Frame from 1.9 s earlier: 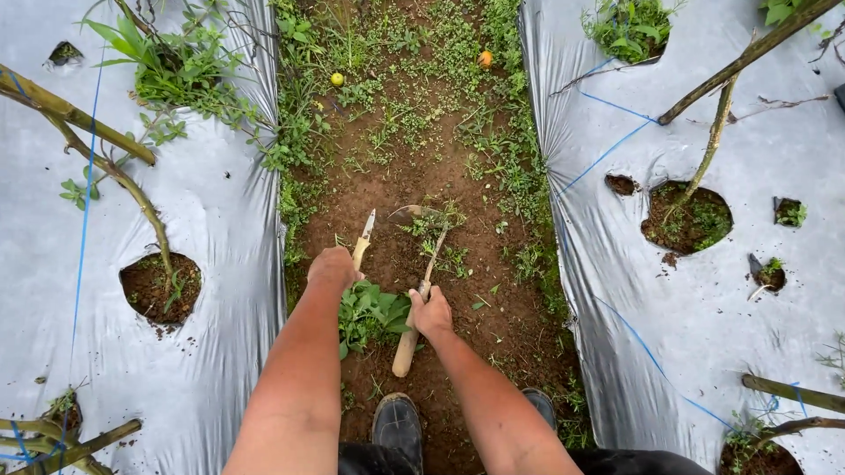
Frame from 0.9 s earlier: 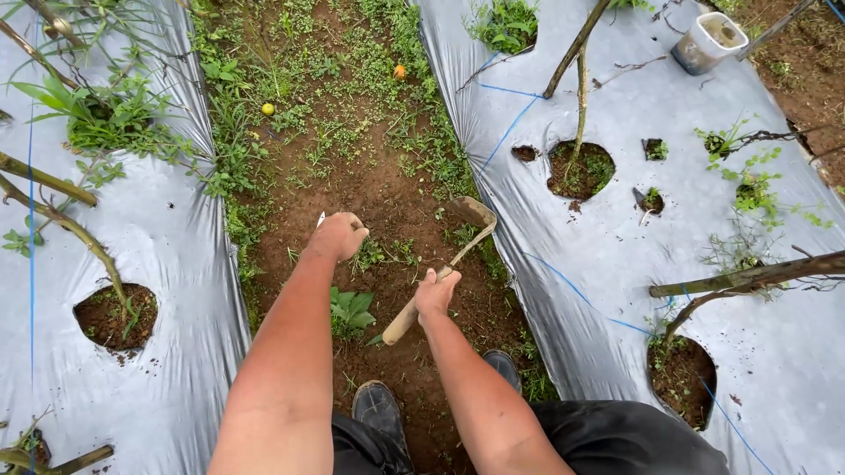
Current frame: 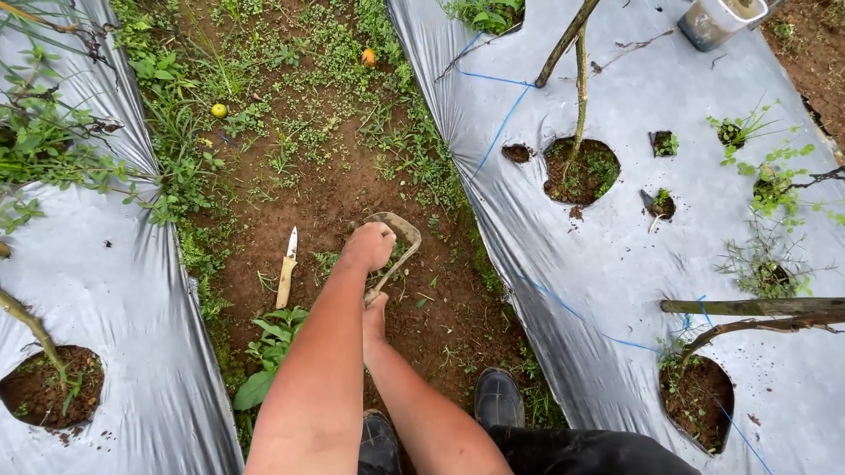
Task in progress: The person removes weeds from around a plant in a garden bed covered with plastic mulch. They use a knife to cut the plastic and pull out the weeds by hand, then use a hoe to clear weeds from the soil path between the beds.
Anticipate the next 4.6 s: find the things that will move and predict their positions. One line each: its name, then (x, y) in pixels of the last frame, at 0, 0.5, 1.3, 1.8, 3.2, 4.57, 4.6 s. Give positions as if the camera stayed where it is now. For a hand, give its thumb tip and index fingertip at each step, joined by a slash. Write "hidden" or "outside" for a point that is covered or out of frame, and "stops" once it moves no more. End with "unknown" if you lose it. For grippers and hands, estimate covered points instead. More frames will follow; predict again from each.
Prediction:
hand hoe with wooden handle: (371, 296) (406, 287) (362, 306) (335, 338) (386, 261) (391, 256) (397, 251)
small knife with wooden handle: (288, 265) (288, 265) (288, 265) (288, 265) (288, 265) (282, 228) (282, 225)
clump of small weeds: (387, 264) (375, 260) (348, 277) (321, 284) (257, 257) stops
left hand: (391, 236)/(393, 238) (360, 239)/(363, 241) (334, 242)/(337, 246) (327, 238)/(334, 244) (288, 295)/(262, 283) (300, 241)/(293, 239) (299, 238)/(294, 238)
right hand: (372, 284)/(393, 289) (393, 283)/(405, 288) (353, 306)/(354, 314) (329, 338)/(332, 347) (379, 261)/(378, 264) (380, 264)/(389, 257) (386, 258)/(395, 252)

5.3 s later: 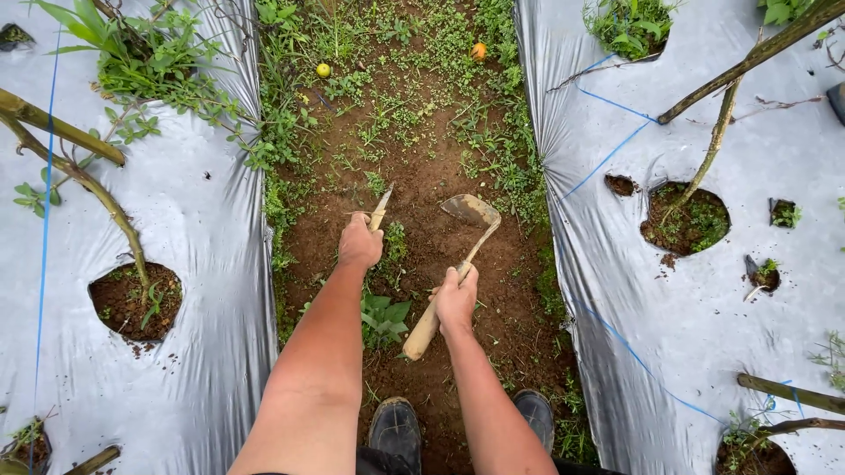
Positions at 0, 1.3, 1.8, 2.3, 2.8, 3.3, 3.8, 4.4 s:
hand hoe with wooden handle: (463, 268) (433, 276) (373, 245) (429, 298) (380, 327) (381, 248) (383, 294) (413, 340)
small knife with wooden handle: (379, 214) (390, 203) (422, 215) (441, 234) stops
bunch of broad-leaved weeds: (379, 318) (379, 318) (379, 318) (379, 318) (379, 318) (379, 318) (379, 318) (334, 363)
clump of small weeds: (392, 247) hidden (350, 256) (369, 279) (349, 274) (343, 252) (344, 265) (370, 294)
left hand: (383, 232)/(371, 225) (386, 230)/(382, 208) (428, 232)/(421, 214) (368, 219)/(371, 215) (320, 238)/(326, 233) (313, 266)/(314, 257) (306, 269)/(308, 260) (349, 270)/(347, 262)
right hand: (454, 270)/(463, 266) (423, 281)/(433, 270) (402, 302)/(399, 298) (417, 303)/(430, 294) (376, 335)/(379, 323) (376, 252)/(382, 242) (379, 305)/(379, 289) (407, 349)/(407, 337)

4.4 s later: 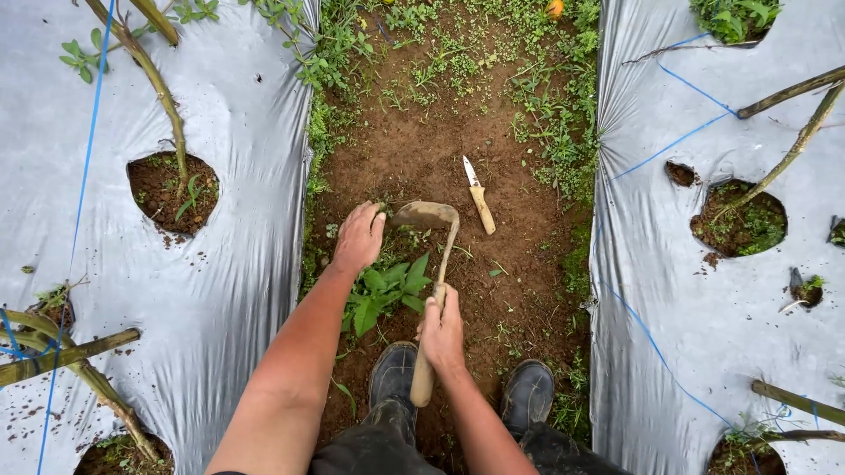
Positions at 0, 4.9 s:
hand hoe with wooden handle: (440, 292) (514, 40)
right hand: (433, 299)/(432, 289) (510, 32)/(514, 48)

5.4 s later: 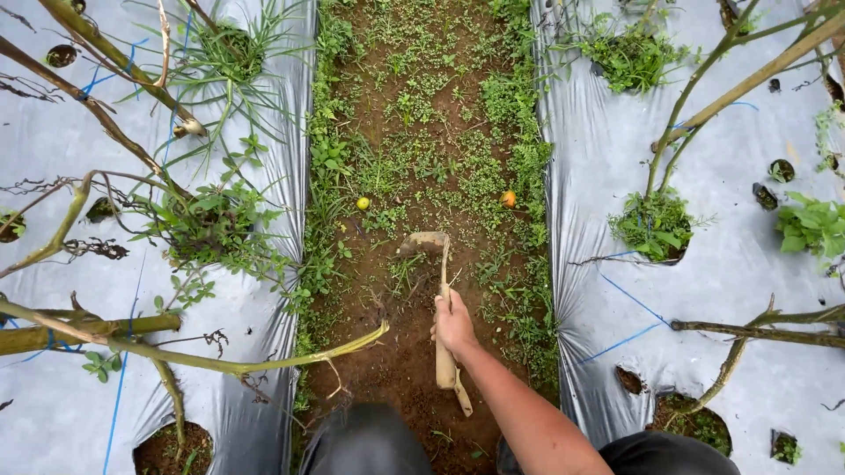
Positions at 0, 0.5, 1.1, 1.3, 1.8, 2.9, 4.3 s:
hand hoe with wooden handle: (445, 296) (469, 287) (474, 303) (434, 345) (459, 335) (448, 305) (418, 350)
small tuft of weeds with soil: (400, 274) (400, 274) (400, 274) (397, 298) (384, 351) (384, 351) (357, 373)
right hand: (440, 298)/(443, 294) (466, 290)/(467, 284) (469, 302)/(468, 297) (431, 352)/(432, 344) (456, 338)/(456, 333) (443, 309)/(448, 299) (413, 363)/(422, 346)

